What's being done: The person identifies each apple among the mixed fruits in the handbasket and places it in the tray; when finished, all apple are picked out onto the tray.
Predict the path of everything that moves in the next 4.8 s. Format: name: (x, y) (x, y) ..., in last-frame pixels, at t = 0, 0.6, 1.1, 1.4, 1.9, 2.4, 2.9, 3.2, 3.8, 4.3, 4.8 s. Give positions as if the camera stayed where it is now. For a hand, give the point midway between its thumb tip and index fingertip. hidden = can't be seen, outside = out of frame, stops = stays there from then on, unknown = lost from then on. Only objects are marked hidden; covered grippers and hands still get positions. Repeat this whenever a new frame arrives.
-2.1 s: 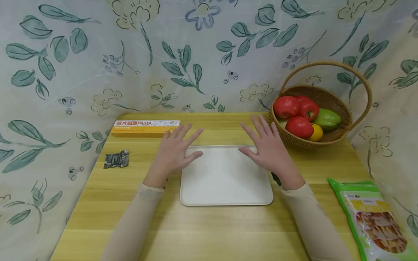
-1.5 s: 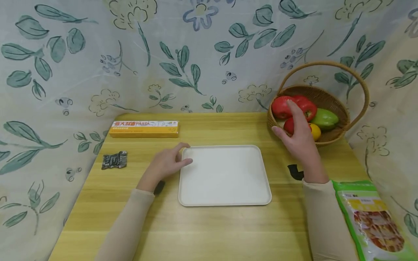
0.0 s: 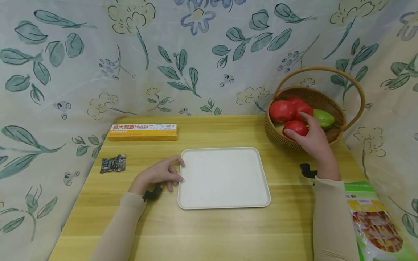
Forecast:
red apple: (295, 130) (295, 131) (295, 131) (296, 131) (304, 123) (287, 123) (246, 140) (226, 150) (203, 161) (197, 161) (199, 160)
right hand: (297, 120) (294, 126) (295, 127) (296, 125) (305, 116) (290, 117) (245, 134) (222, 149) (199, 162) (193, 164) (200, 159)

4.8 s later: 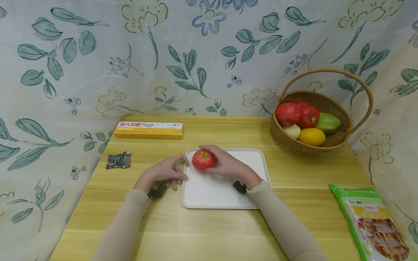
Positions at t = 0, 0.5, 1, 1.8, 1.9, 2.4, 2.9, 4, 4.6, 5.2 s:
right hand: (205, 159) (202, 159) (212, 148) (299, 108) (300, 108) (299, 107) (295, 106) (294, 109) (297, 110) (293, 115)

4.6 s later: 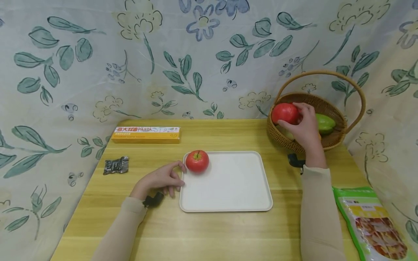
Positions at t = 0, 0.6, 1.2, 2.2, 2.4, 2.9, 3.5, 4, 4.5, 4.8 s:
red apple: (285, 115) (284, 119) (266, 136) (250, 159) stops
right hand: (292, 112) (288, 117) (271, 135) (253, 164) (253, 164) (254, 165) (253, 160) (254, 157) (261, 151) (288, 128)

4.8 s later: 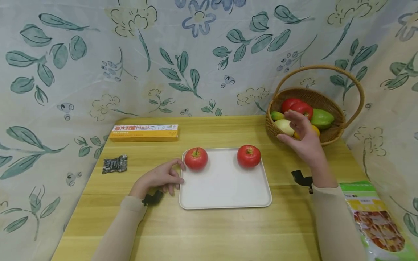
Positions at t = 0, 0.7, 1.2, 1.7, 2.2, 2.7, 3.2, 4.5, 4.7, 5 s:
red apple: (301, 111) (301, 111) (301, 111) (301, 111) (300, 113) (300, 113) (299, 109) (273, 110) (263, 116) (250, 126)
right hand: (287, 124) (317, 86) (309, 93) (305, 99) (302, 103) (301, 105) (302, 99) (273, 104) (262, 113) (251, 123)

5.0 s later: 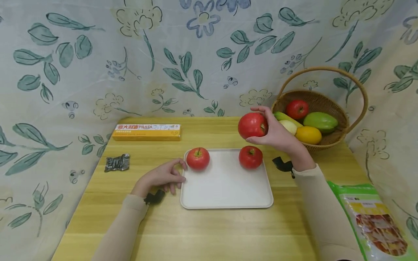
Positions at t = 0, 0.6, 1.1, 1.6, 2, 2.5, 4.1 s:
red apple: (253, 127) (232, 155) (211, 182) (201, 191) stops
right hand: (253, 124) (230, 155) (208, 184) (197, 194) (198, 190) (202, 192) (313, 84)

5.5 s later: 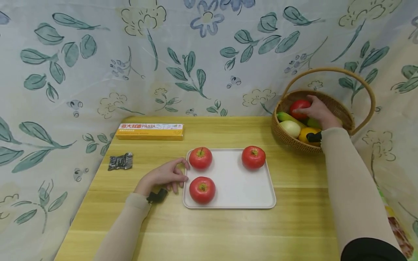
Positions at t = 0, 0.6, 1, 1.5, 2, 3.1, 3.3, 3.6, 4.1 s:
red apple: (300, 109) (299, 112) (298, 112) (299, 110) (301, 104) (291, 110) (285, 118) (275, 134) hidden
right hand: (307, 101) (305, 105) (303, 106) (304, 103) (305, 95) (295, 105) (289, 112) (280, 128) unknown

